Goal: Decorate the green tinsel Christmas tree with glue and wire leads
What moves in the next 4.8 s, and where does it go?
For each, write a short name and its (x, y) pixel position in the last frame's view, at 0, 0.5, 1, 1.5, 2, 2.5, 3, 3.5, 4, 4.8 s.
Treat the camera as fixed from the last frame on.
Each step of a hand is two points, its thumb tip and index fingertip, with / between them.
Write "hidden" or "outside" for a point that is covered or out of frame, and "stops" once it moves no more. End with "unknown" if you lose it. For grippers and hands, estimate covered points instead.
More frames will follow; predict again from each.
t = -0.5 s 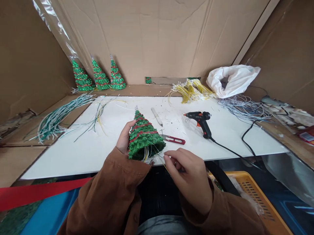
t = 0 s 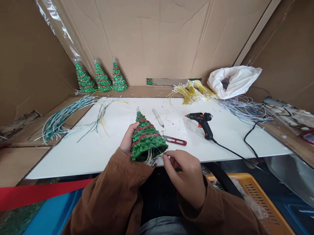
green tinsel Christmas tree with wire leads: (146, 138) (146, 138) (145, 139) (145, 139) (146, 140) (144, 138) (142, 136) (142, 135) (141, 136) (146, 126)
white pen-like tool: (158, 117) (158, 117) (158, 117) (158, 117) (158, 117) (158, 117) (156, 118) (177, 103) (170, 118) (177, 111)
left hand: (143, 122)/(152, 127) (140, 124)/(151, 125) (139, 126)/(148, 126) (138, 127)/(149, 124) (139, 129)/(148, 125) unknown
right hand: (166, 156)/(163, 159) (168, 159)/(165, 163) (172, 160)/(171, 166) (173, 159)/(172, 163) (176, 156)/(174, 161) (160, 121)/(164, 123) (159, 117)/(161, 122) (157, 121)/(157, 123) (145, 134)/(142, 136) (154, 119)/(154, 126)

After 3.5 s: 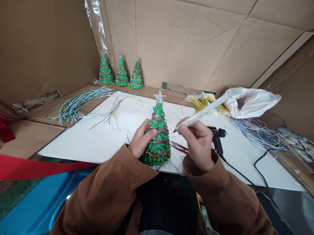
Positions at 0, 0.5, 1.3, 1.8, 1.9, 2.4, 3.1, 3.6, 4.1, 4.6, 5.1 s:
green tinsel Christmas tree with wire leads: (158, 136) (157, 136) (163, 128) (166, 111) stops
white pen-like tool: (204, 112) (193, 125) (201, 120) (189, 106) (188, 107) (183, 111) (178, 118) (181, 117) stops
left hand: (157, 130)/(159, 124) (157, 129)/(159, 123) (163, 117)/(162, 118) (167, 106)/(167, 104) stops
right hand: (181, 126)/(179, 127) (165, 135)/(162, 137) (176, 123)/(176, 129) (176, 108)/(176, 113) (175, 109)/(176, 114) (172, 111)/(174, 115) (168, 110)/(172, 117) stops

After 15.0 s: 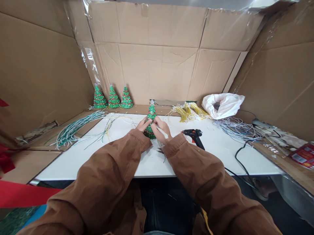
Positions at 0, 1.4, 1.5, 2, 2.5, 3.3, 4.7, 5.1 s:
white pen-like tool: (162, 131) (160, 132) (160, 132) (161, 131) (161, 132) (161, 130) (169, 118) (161, 129)
right hand: (153, 124)/(153, 126) (155, 128)/(158, 129) (155, 129)/(158, 130) (154, 128)/(156, 130) (154, 127)/(156, 130) (152, 127)/(156, 127) (166, 115)/(166, 115) (162, 125)/(159, 121)

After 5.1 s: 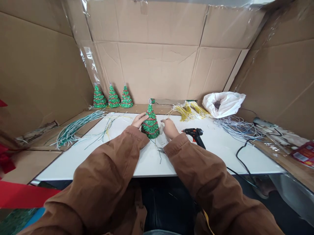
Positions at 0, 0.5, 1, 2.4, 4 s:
green tinsel Christmas tree with wire leads: (151, 123) (144, 122) (151, 112) (152, 112) (153, 122)
left hand: (149, 116)/(151, 114) (135, 110)/(145, 111) (138, 108)/(147, 108) (145, 120)/(151, 116) (130, 121)/(129, 120)
right hand: (163, 124)/(159, 120) (144, 134)/(147, 113) (149, 124)/(161, 110) unknown

